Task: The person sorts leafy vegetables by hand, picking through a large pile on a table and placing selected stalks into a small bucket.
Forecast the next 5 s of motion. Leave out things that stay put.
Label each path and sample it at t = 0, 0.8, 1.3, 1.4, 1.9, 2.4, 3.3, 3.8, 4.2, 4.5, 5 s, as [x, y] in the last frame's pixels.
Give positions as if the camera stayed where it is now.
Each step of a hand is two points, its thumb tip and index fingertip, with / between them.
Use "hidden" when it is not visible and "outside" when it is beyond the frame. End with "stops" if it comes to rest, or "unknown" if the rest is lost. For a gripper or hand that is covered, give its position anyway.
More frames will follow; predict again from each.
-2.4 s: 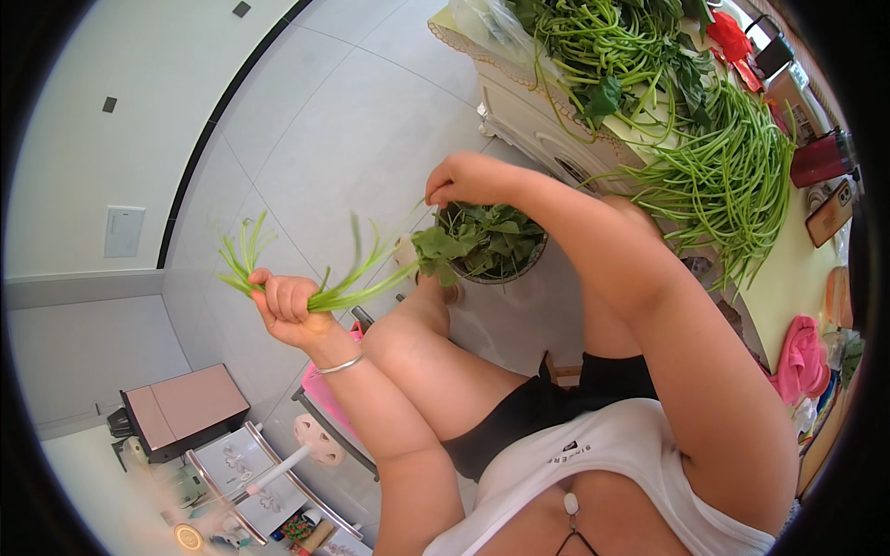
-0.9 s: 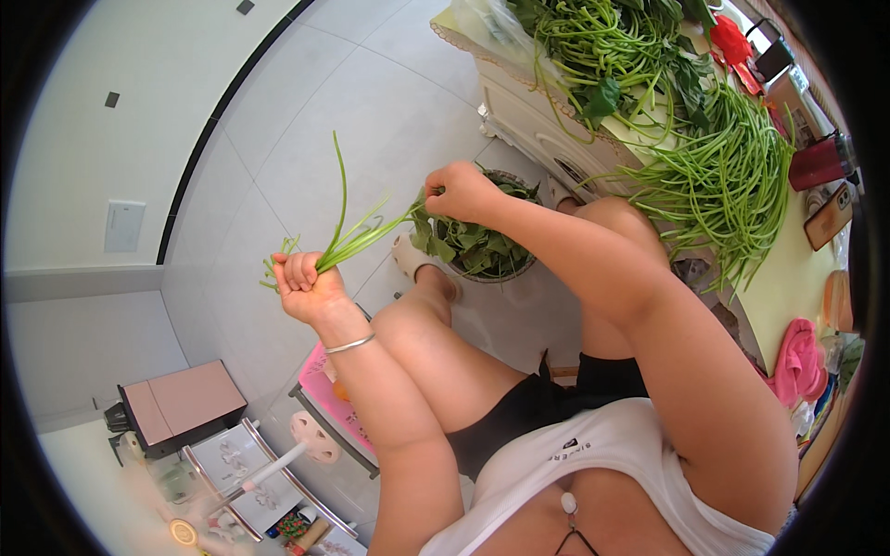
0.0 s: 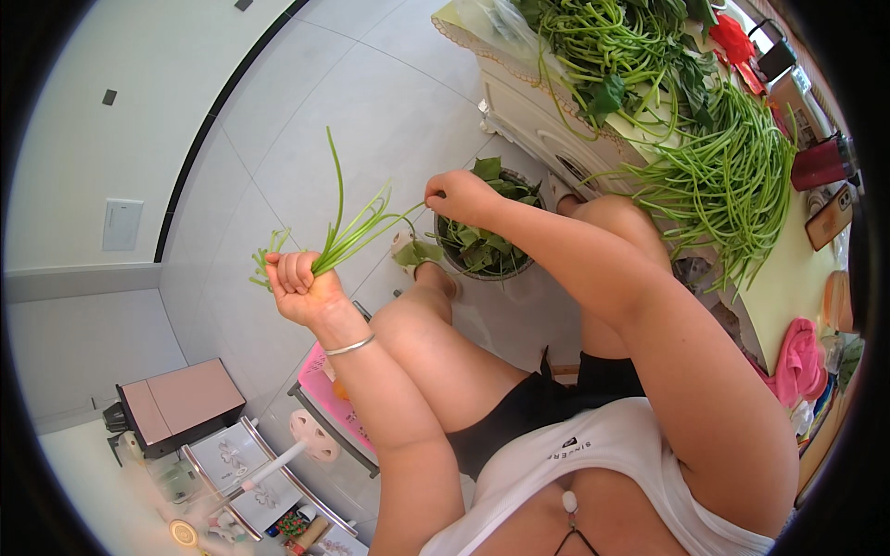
small bunch of green stalks: [328, 259] [301, 272] [301, 287] [302, 285] [305, 279] [298, 297] [414, 233] [413, 232] [354, 239] [318, 257] [299, 281]
left hand: [265, 263]/[266, 259] [247, 286]/[246, 281] [246, 301]/[244, 298] [246, 299]/[245, 296] [251, 296]/[250, 292] [245, 302]/[247, 292] [441, 243]/[438, 232] [440, 239]/[438, 228] [383, 234]/[391, 225] [324, 240]/[334, 236] [274, 276]/[283, 273]
right hand: [431, 202]/[432, 200] [437, 223]/[433, 226] [442, 207]/[440, 214] [446, 204]/[443, 211] [460, 196]/[456, 198] [495, 167]/[492, 165] [460, 148]/[436, 133] [459, 150]/[454, 144] [464, 166]/[455, 163] [462, 156]/[453, 164] [472, 186]/[462, 189]

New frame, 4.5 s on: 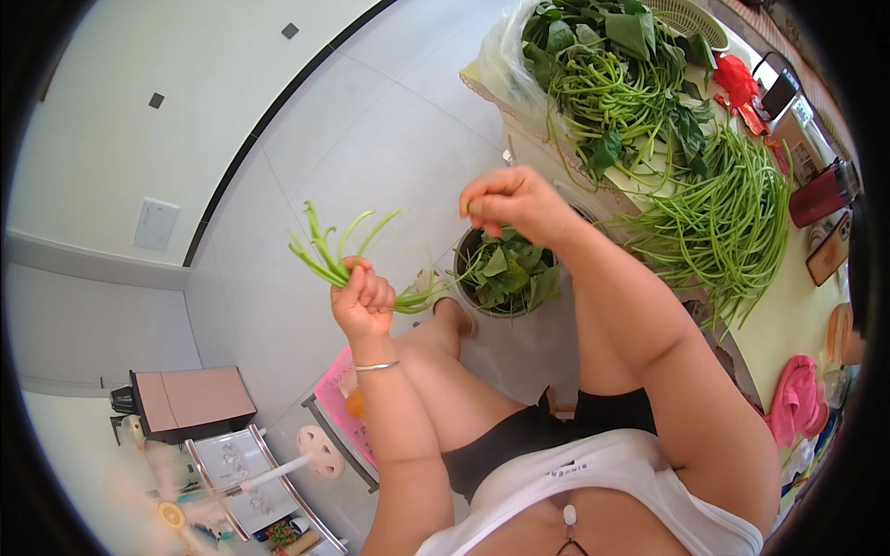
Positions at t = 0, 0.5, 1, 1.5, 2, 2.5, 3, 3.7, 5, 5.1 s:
small bunch of green stalks: [348, 281] [328, 299] [387, 225] [801, 150] hidden hidden hidden hidden hidden hidden
small round bucket of leaves: [503, 271] [503, 271] [503, 271] [503, 271] [503, 271] [504, 269] [477, 260] stops
small dark leaf scrap: hidden hidden hidden hidden hidden hidden [553, 232] [553, 232] [565, 270] hidden
left hand: [354, 266]/[362, 264] [307, 292]/[316, 290] [377, 196]/[395, 195] [812, 189]/[795, 185] [777, 84]/[757, 97] [478, 226]/[476, 198] [453, 207]/[461, 191] [558, 291]/[556, 285] [550, 315]/[556, 302] [529, 297]/[529, 276]
right hand: [471, 207]/[464, 212] [485, 231]/[477, 233] [477, 261]/[468, 258] [464, 257]/[451, 252] [459, 245]/[447, 239] [527, 133]/[513, 129] [537, 126]/[524, 123] [549, 120]/[537, 116] [521, 149]/[509, 147] [509, 156]/[497, 154]

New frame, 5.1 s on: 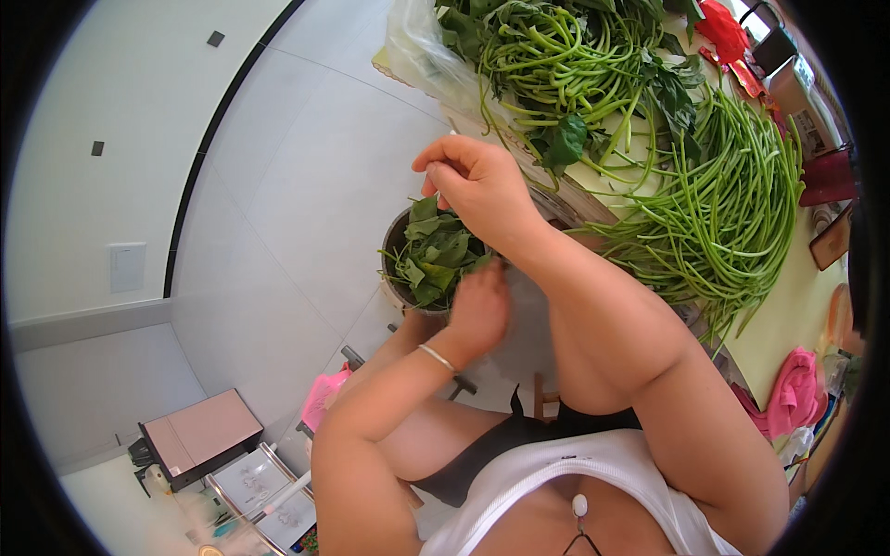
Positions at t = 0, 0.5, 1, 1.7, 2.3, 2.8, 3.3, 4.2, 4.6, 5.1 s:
thick bunch of leafy stalks: hidden hidden [536, 54] [560, 34] outside outside outside outside outside outside
left hand: [497, 300]/[495, 276] [452, 275]/[450, 256] [440, 257]/[440, 245] [591, 86]/[584, 74] [570, 17]/[554, 9] outside outside outside outside outside
right hand: [435, 171]/[421, 170] [421, 180]/[409, 184] [407, 200]/[399, 203] [380, 242]/[360, 223] [409, 262]/[401, 261] [386, 202]/[382, 203] [469, 104]/[454, 94] [522, 83]/[528, 51] [548, 66]/[556, 27] [510, 64]/[509, 12]

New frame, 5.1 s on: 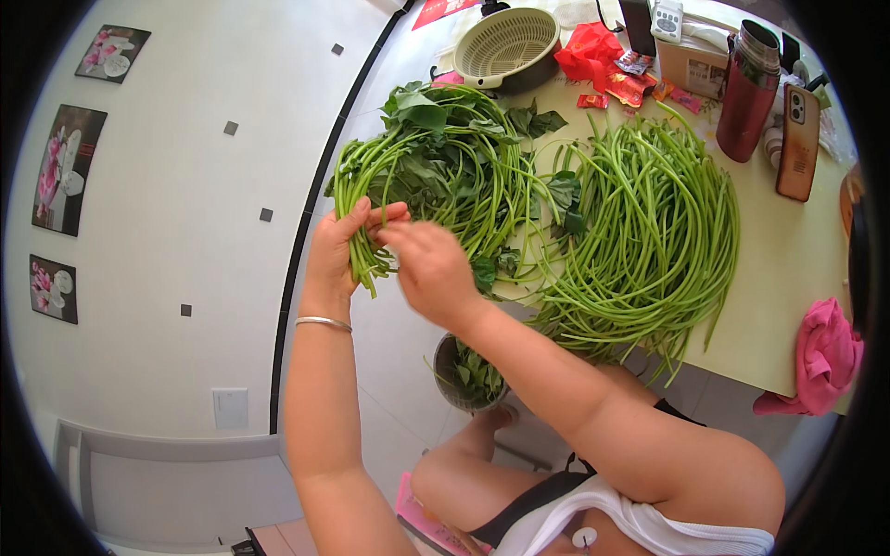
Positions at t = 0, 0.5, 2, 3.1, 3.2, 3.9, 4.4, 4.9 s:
thick bunch of leafy stalks: [359, 183] [221, 131] [310, 389] [403, 369] [407, 369] [405, 379] [406, 392] [408, 391]
left hand: [367, 197]/[379, 199] [192, 170]/[203, 180] [305, 438]/[315, 436] [444, 386]/[425, 377] [449, 390]/[431, 376] [412, 381]/[416, 372] [405, 381]/[413, 377] [400, 376]/[409, 373]
right hand: [412, 253]/[393, 227] [425, 241]/[439, 202] [402, 329]/[409, 321] [414, 386]/[432, 381] [416, 383]/[435, 376] [426, 404]/[424, 388] [409, 393]/[404, 389] [423, 400]/[427, 395]

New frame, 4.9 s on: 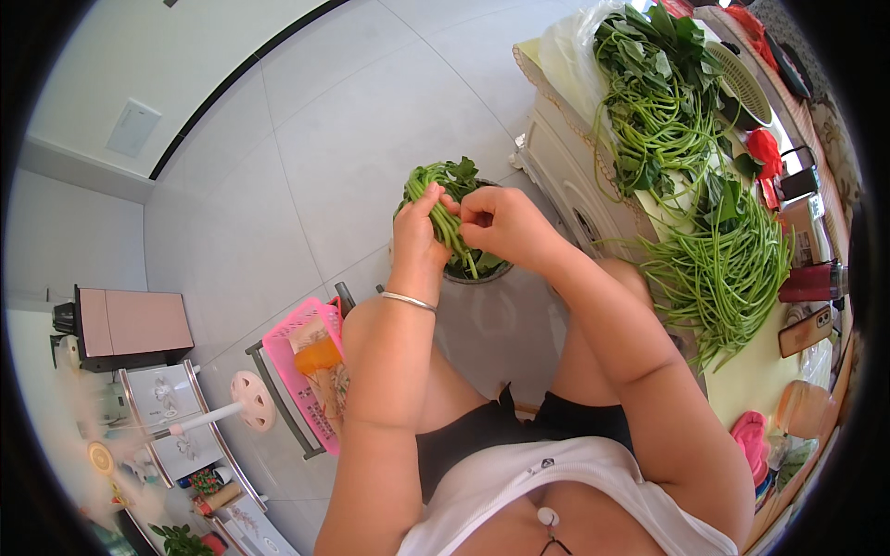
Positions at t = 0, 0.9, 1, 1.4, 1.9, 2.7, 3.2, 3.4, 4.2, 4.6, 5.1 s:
thick bunch of leafy stalks: [437, 206] [417, 198] [416, 195] [415, 191] [407, 191] [407, 177] [416, 175] [435, 185] [428, 180] [458, 198] [399, 184]
left hand: [431, 182]/[438, 187] [372, 185]/[382, 188] [370, 184]/[383, 186] [379, 179]/[394, 183] [376, 175]/[397, 176] [379, 173]/[406, 166] [429, 214]/[424, 196] [450, 220]/[442, 201] [435, 209]/[431, 205] [444, 232]/[435, 217] [411, 208]/[404, 211]
right hand: [469, 230]/[476, 228] [469, 210]/[472, 202] [460, 205]/[463, 196] [454, 204]/[461, 202] [450, 216]/[451, 211] [459, 216]/[459, 223] [475, 194]/[477, 170] [462, 186]/[467, 165] [499, 167]/[497, 160] [531, 131]/[529, 135] [525, 148]/[517, 156]

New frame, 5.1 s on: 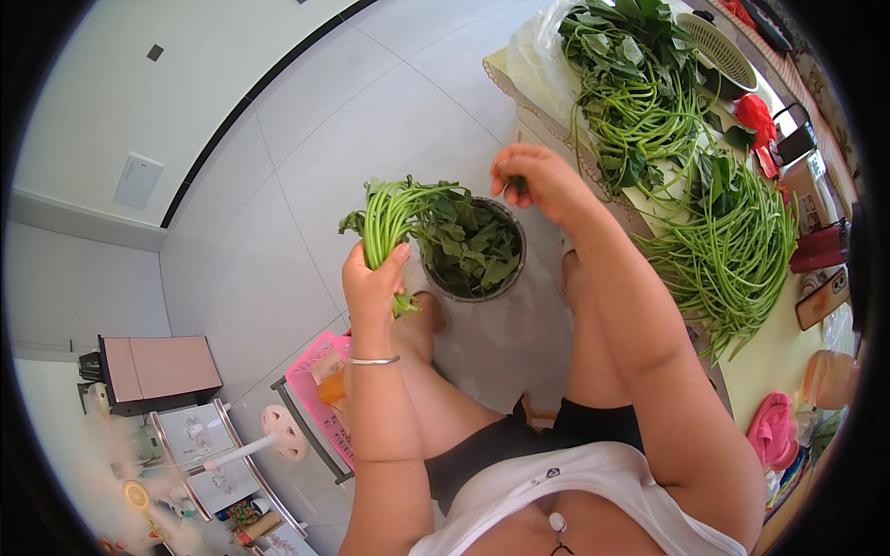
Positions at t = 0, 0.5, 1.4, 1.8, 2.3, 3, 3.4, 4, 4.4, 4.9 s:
thick bunch of leafy stalks: [387, 220] [371, 212] [319, 221] [314, 225] [313, 216] [330, 210] [313, 211] [338, 207] [330, 208] [302, 224]
left hand: [401, 241]/[396, 244] [372, 237]/[381, 236] [312, 253]/[332, 246] [332, 250]/[335, 255] [323, 253]/[331, 261] [332, 250]/[346, 255] [318, 257]/[331, 259] [331, 263]/[347, 262] [326, 265]/[343, 263] [301, 278]/[318, 276]
right hand: [504, 165]/[498, 174] [439, 231]/[430, 223] [442, 225]/[440, 229] [462, 193]/[456, 198] [477, 192]/[472, 193] [430, 208]/[427, 205] [472, 185]/[463, 183] [447, 214]/[441, 196] [439, 230]/[442, 226] [496, 189]/[492, 191]

